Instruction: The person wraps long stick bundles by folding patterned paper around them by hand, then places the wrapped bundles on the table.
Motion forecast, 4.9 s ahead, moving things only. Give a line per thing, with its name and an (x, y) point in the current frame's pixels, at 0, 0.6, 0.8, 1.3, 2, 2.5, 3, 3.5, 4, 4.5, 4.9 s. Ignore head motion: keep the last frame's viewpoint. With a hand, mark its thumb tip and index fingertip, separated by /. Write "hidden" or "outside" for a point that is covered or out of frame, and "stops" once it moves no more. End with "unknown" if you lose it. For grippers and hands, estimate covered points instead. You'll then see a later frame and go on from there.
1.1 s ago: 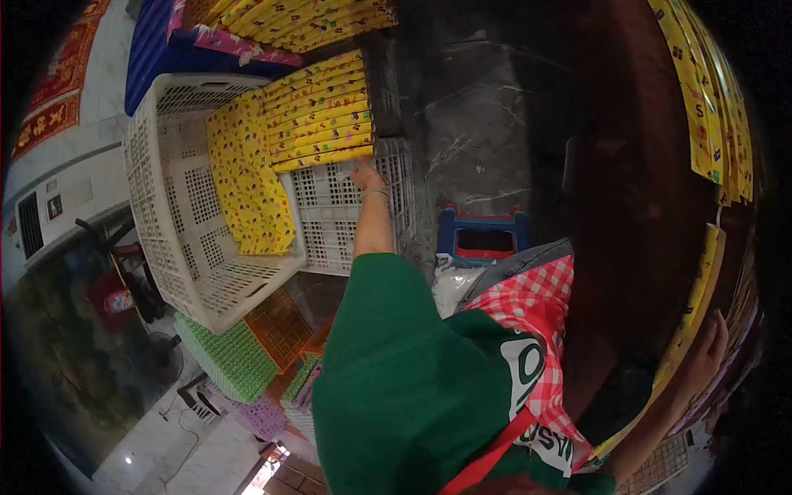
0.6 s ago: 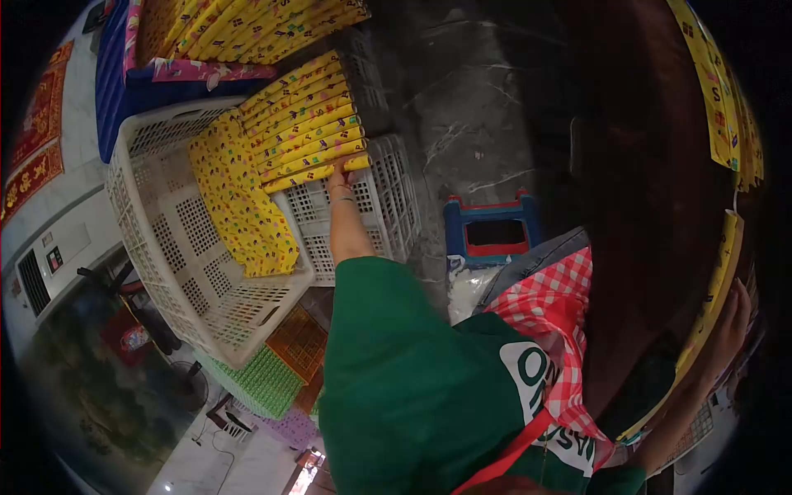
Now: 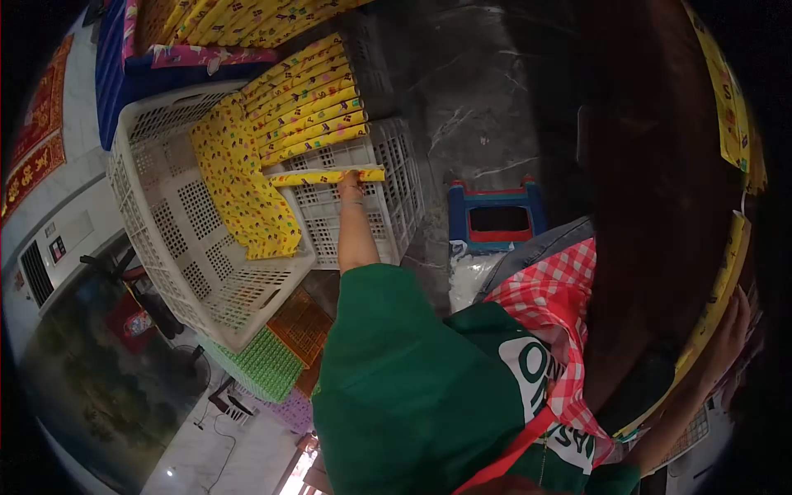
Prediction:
yellow patterned paper roll: (316, 142) (317, 148) (311, 162) (314, 167) stops
yellow patterned paper roll: (313, 131) (313, 131) (313, 131) (313, 131) (312, 133) (306, 145) (303, 163) (499, 179) hidden hidden hidden
left hand: (353, 171)/(353, 170) (336, 138)/(344, 138) (333, 154)/(339, 152) (334, 162)/(339, 151) (334, 118)/(328, 133) (322, 128)/(329, 127) (322, 160)/(324, 153) (651, 231)/(657, 191) (654, 462)/(676, 455) (645, 437)/(664, 432) (649, 428)/(668, 424)
right hand: (734, 304)/(738, 286) (730, 311)/(734, 294) (730, 308)/(734, 288) (726, 313)/(730, 295) (727, 313)/(733, 296) (718, 323)/(728, 303) (730, 337)/(736, 322) unknown

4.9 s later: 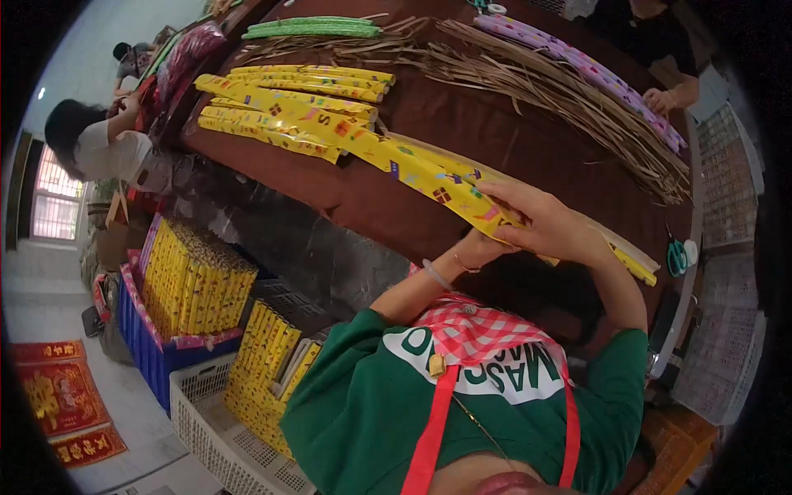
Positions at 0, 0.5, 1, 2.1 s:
yellow patterned paper roll: (386, 156) (340, 184) (279, 253) (306, 404)
left hand: (526, 247)/(528, 217) (422, 226)/(413, 204) (359, 249)/(354, 240) (329, 378)/(331, 376)
right hand: (503, 229)/(488, 187) (614, 231)/(614, 207) (607, 253)/(611, 217) (616, 232)/(617, 208)

